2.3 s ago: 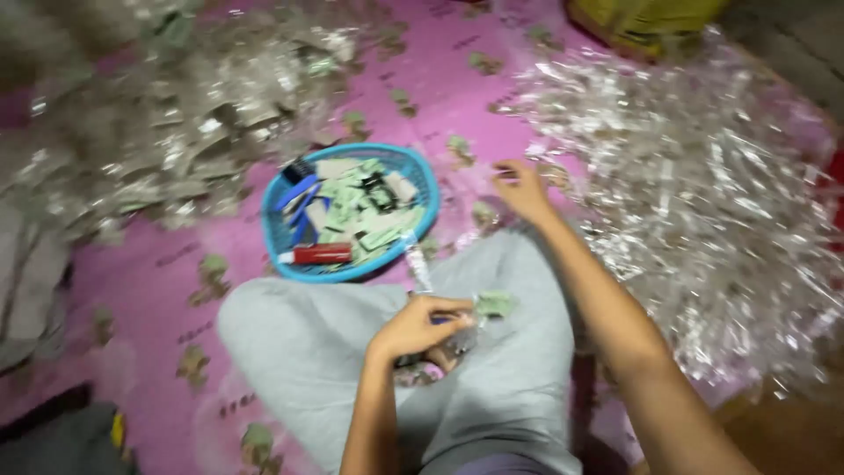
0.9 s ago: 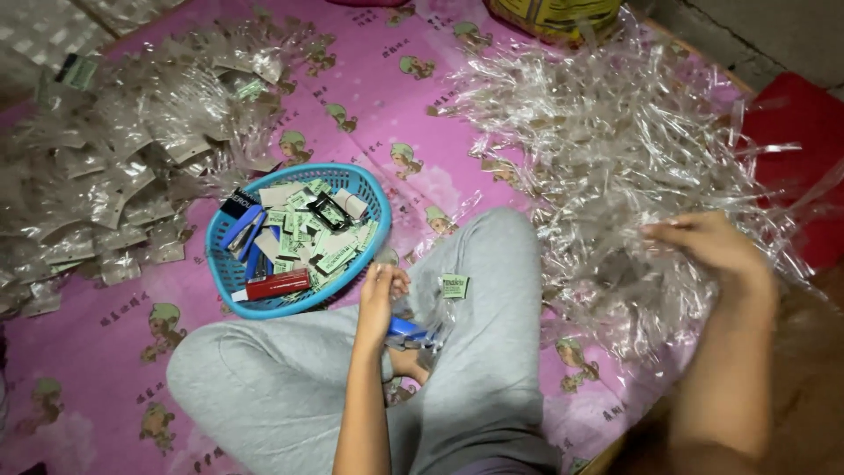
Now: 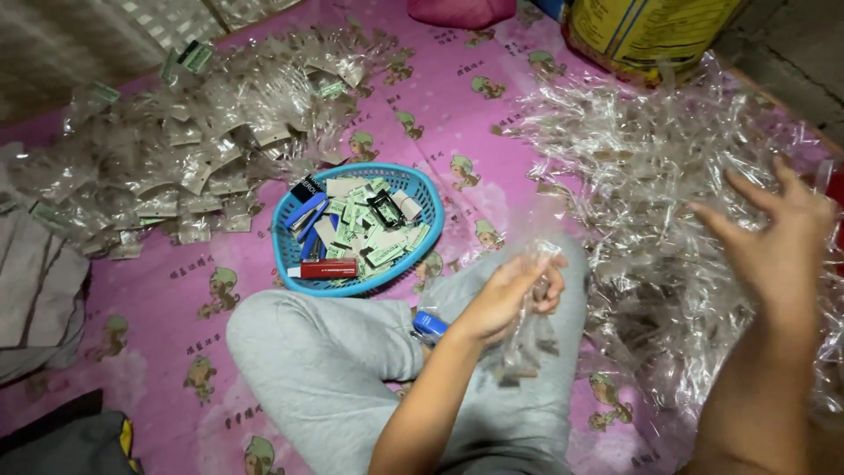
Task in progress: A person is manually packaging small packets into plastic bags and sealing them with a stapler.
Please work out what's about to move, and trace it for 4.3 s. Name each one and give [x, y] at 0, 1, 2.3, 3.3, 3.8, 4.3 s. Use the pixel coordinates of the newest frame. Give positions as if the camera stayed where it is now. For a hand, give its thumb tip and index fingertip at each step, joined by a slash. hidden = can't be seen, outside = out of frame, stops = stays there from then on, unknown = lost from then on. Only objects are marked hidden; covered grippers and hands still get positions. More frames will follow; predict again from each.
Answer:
green printed label card: [496, 300] [496, 300] [496, 300] [496, 300] [496, 300] [463, 332]
bunch of clear plastic packets: [530, 310] [510, 302] [518, 307] [508, 313] [427, 305] [378, 307]
left hand: [547, 261]/[566, 270] [510, 267]/[534, 265] [517, 277]/[526, 262] [504, 307]/[510, 266] [397, 256]/[413, 257] [339, 260]/[353, 255]
right hand: [690, 207]/[726, 172] [543, 235]/[560, 221] [530, 262]/[541, 252] [530, 254]/[544, 250] [504, 309]/[530, 229] [486, 332]/[484, 324]

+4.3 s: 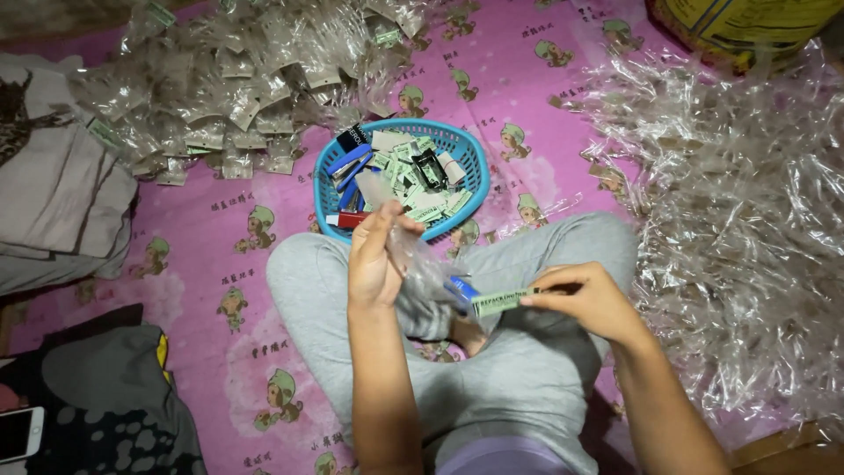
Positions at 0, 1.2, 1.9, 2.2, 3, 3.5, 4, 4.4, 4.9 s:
blue stapler: [464, 290] [464, 290] [464, 290] [468, 300] [708, 203] [582, 213] [569, 209] [466, 276] [460, 303]
green printed label card: [501, 302] [512, 213] [496, 204] [421, 198] [483, 226] [535, 230] [518, 247] [442, 234] [514, 347]
bunch of clear plastic packets: [419, 264] [491, 273] [490, 259] [418, 249] [462, 247] [479, 255] [490, 265] [438, 277] [505, 308]
left hand: [387, 211]/[401, 208] [510, 242]/[506, 260] [498, 215]/[497, 233] [425, 204]/[428, 222] [483, 231]/[481, 235] [523, 241]/[528, 250] [526, 261]/[504, 231] [432, 263]/[437, 255] [500, 347]/[510, 345]
right hand: [524, 305]/[524, 298] [513, 215]/[542, 218] [492, 216]/[523, 175] [458, 300]/[477, 284] [731, 176]/[724, 176] [639, 172]/[572, 193] [605, 169]/[565, 191] [448, 288]/[468, 267] [622, 280]/[609, 257]

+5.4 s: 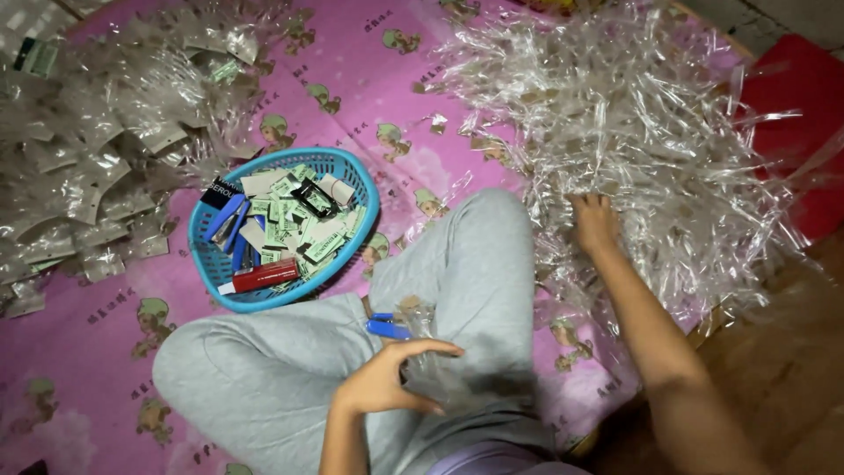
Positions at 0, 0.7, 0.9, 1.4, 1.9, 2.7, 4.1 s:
bunch of clear plastic packets: [442, 369] [419, 401] stops
bunch of clear plastic packets: [591, 198] [627, 170] [605, 190] [497, 237] [502, 265] [496, 270] [389, 271]
left hand: [443, 414]/[458, 355] [418, 349]/[428, 320] [417, 320]/[426, 300] [531, 238]/[528, 231] [525, 290]/[496, 313] [510, 301]/[489, 309] [380, 225]/[386, 270]
right hand: [584, 226]/[566, 193] [643, 135]/[645, 135] [634, 145]/[658, 170] [504, 215]/[491, 200] [539, 238]/[514, 217] [517, 215]/[512, 215] [562, 212]/[638, 167]

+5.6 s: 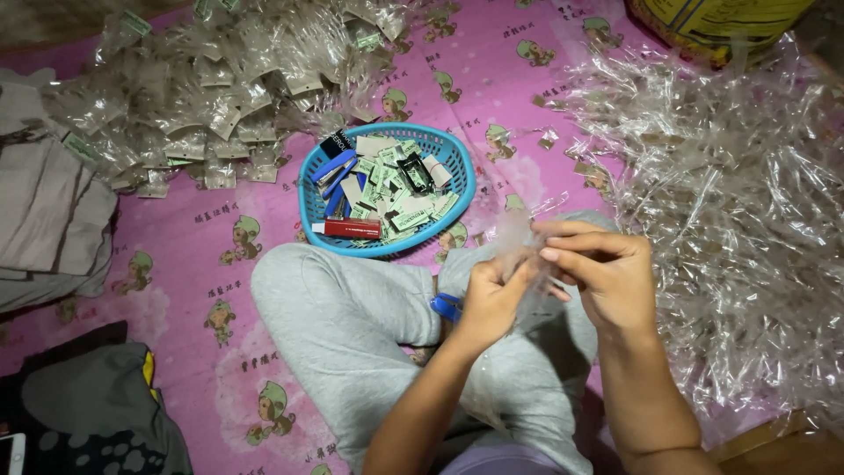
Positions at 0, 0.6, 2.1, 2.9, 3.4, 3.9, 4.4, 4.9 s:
blue stapler: [447, 307] [447, 307] [447, 307] [447, 307] [447, 307] [447, 307] [447, 307] [539, 222]
green printed label card: hidden hidden hidden [471, 274] [484, 237] [472, 238] [394, 234] [438, 265]
bunch of clear plastic packets: [484, 393] [484, 393] [484, 393] [475, 307] [469, 306] [469, 286] [416, 269] [440, 281]
bunch of clear plastic packets: [525, 257] [540, 278] [435, 261] [487, 284] [475, 295] [475, 278] [419, 263] [447, 273]
left hand: [561, 256]/[565, 283] [540, 249]/[549, 252] [402, 224]/[414, 229] [492, 255]/[488, 241] [477, 263]/[483, 247] [513, 248]/[493, 255] [416, 242]/[412, 245] [450, 267]/[449, 261]
right hand: [538, 255]/[550, 239] [556, 291]/[575, 278] [494, 442]/[495, 421] [497, 261]/[513, 246] [499, 240]/[525, 204] [495, 239]/[528, 194] [462, 292]/[468, 276] [553, 193]/[541, 201]

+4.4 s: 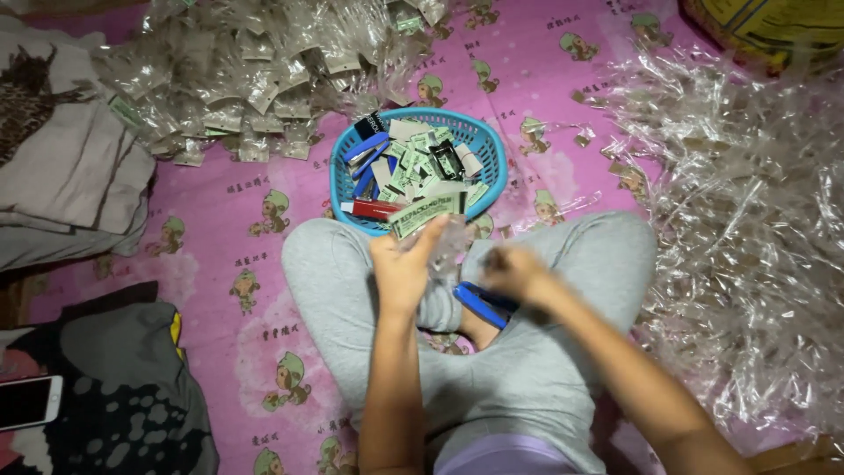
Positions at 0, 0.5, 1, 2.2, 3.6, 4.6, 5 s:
blue stapler: [484, 305] [573, 213] [556, 212] [487, 275] [478, 284] stops
green printed label card: [427, 214] [471, 246] [511, 236] hidden [114, 7] stops
bunch of clear plastic packets: [444, 251] [471, 262] [495, 281] hidden [129, 37] stops
bunch of clear plastic packets: [444, 248] [473, 259] [497, 278] hidden hidden hidden hidden
bunch of clear plastic packets: hidden hidden hidden hidden [687, 267] [520, 265] [519, 267]
left hand: [443, 226]/[438, 229] [477, 253]/[476, 247] [511, 249]/[487, 273] [174, 89]/[140, 95] [469, 241]/[458, 201] [557, 253]/[550, 270] [544, 268]/[532, 263]
right hand: [481, 282]/[488, 268] [587, 188]/[573, 196] [630, 173]/[556, 194] [458, 292]/[468, 255] [724, 275]/[714, 286] [748, 218]/[726, 231] [699, 275]/[689, 246]

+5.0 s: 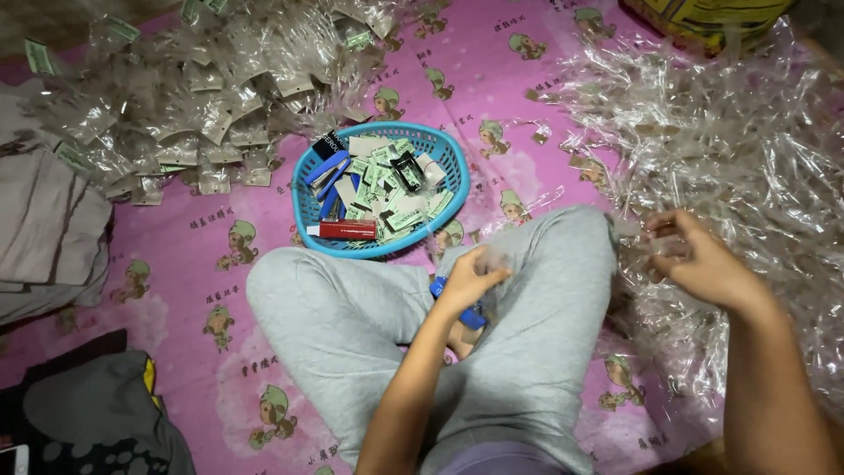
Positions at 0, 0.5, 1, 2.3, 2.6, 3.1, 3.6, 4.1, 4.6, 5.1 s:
bunch of clear plastic packets: [488, 270] [506, 288] [503, 276] [519, 280] [512, 283] [517, 287] [519, 299] [392, 270] [354, 291] [352, 296]
left hand: [512, 269]/[501, 265] [528, 255]/[534, 253] [496, 238]/[523, 249] [534, 259]/[539, 255] [502, 240]/[530, 251] [498, 251]/[538, 250] [509, 269]/[526, 257] [383, 237]/[395, 231] [298, 251]/[313, 243] [301, 258]/[316, 253]
right hand: [656, 260]/[645, 233] [543, 311]/[528, 296] [548, 238]/[550, 229] [531, 220]/[547, 202] [538, 301]/[562, 294] [530, 271]/[544, 254] [519, 255]/[532, 244] [390, 180]/[391, 150] [408, 229]/[398, 209] [414, 245]/[418, 248]

